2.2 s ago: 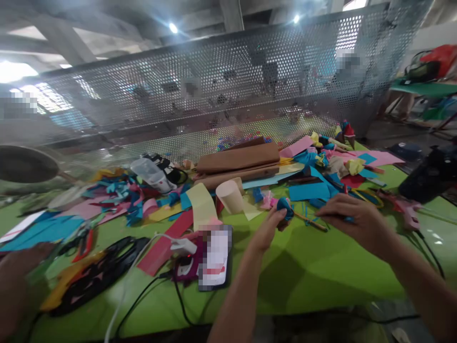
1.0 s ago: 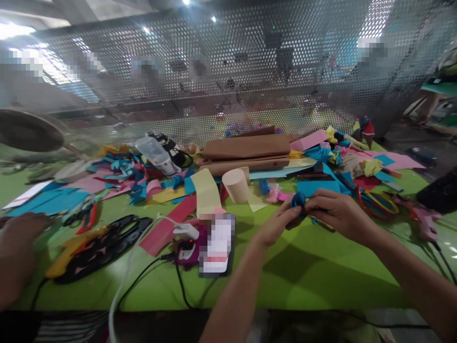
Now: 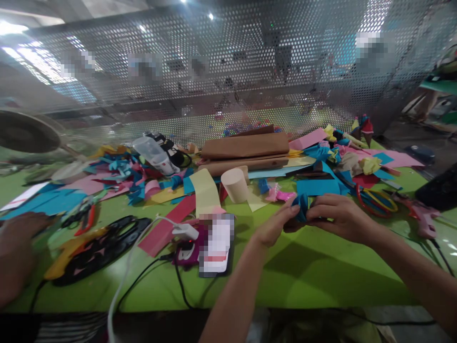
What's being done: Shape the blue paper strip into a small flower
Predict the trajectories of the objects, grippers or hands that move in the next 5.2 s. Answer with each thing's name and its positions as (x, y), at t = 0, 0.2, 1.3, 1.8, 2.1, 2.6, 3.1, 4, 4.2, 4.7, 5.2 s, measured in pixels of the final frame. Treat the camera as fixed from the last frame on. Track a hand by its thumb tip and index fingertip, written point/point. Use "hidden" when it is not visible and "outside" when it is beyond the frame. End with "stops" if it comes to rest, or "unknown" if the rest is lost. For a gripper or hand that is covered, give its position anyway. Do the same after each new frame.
blue paper strip flower: (301, 207) (301, 207) (300, 203) (304, 201) (303, 199) (306, 198) (307, 197) (307, 201) stops
left hand: (301, 206)/(307, 204) (301, 206)/(307, 204) (303, 207)/(304, 200) (307, 218)/(307, 202) (309, 213)/(305, 206) (309, 213)/(305, 206) (309, 213)/(302, 203) (306, 210)/(302, 208) (304, 210)/(302, 210) stops
right hand: (310, 220)/(308, 221) (309, 219)/(308, 222) (320, 207)/(326, 210) (315, 205)/(314, 203) (313, 207)/(307, 203) (310, 206)/(314, 208) (315, 205)/(314, 205) (313, 211)/(312, 213) stops

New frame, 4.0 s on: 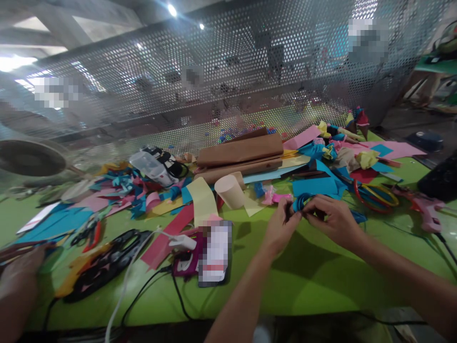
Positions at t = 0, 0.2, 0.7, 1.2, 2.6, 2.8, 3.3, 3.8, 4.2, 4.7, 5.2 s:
left hand: (300, 213)/(296, 211) (298, 212)/(296, 213) (299, 213)/(297, 213) (298, 215)/(296, 215) (293, 215)/(297, 207) (293, 217)/(297, 200) stops

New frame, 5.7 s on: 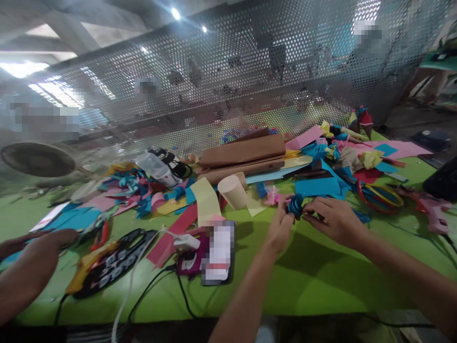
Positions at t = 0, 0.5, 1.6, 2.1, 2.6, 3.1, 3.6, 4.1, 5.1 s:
blue paper strip flower: (295, 205) (295, 202) (294, 202) (301, 203) (285, 196) (287, 196) (295, 192) (297, 197) (305, 198)
right hand: (307, 215)/(305, 214) (306, 216)/(300, 216) (305, 216)/(298, 215) (309, 205)/(310, 193) (306, 205)/(305, 194) (295, 217)/(298, 212) (299, 213)/(301, 209) (300, 215)/(299, 207) (312, 201)/(313, 200)

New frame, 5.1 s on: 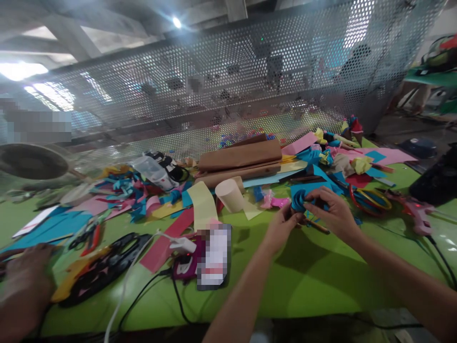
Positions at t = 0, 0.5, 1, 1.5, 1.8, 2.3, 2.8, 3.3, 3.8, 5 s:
blue paper strip flower: (299, 201) (299, 201) (302, 201) (299, 200) (298, 202) (296, 204) (292, 199) (292, 202) (288, 204) (290, 210)
left hand: (305, 214)/(302, 210) (303, 214)/(298, 210) (299, 212)/(296, 206) (295, 208)/(297, 207) (296, 210)/(297, 213) (295, 214)/(298, 207) (298, 215)/(295, 207) (295, 210)/(294, 207) (291, 210)/(295, 203) (293, 211)/(298, 206)
right hand: (306, 204)/(307, 203) (305, 207)/(302, 207) (306, 203)/(314, 196) (303, 209)/(302, 208) (302, 211)/(301, 213) (302, 211)/(301, 212) (303, 211)/(297, 210) (303, 213)/(296, 215) (299, 219)/(294, 219) (343, 222)/(339, 216)

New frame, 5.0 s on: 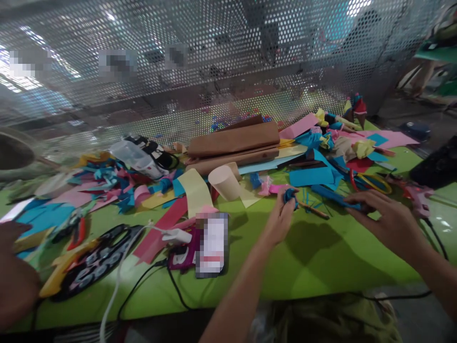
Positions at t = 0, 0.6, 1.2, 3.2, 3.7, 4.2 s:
blue paper strip flower: (290, 197) (299, 201) (300, 206) (307, 212) stops
pink hot glue gun: (418, 198) (418, 198) (418, 198) (418, 198) (418, 198) (435, 203)
left hand: (293, 199)/(298, 193) (303, 207)/(306, 198) (300, 210)/(307, 199) (308, 214)/(311, 203) stops
right hand: (344, 209)/(340, 203) (307, 206)/(307, 207) (309, 209)/(310, 208) unknown

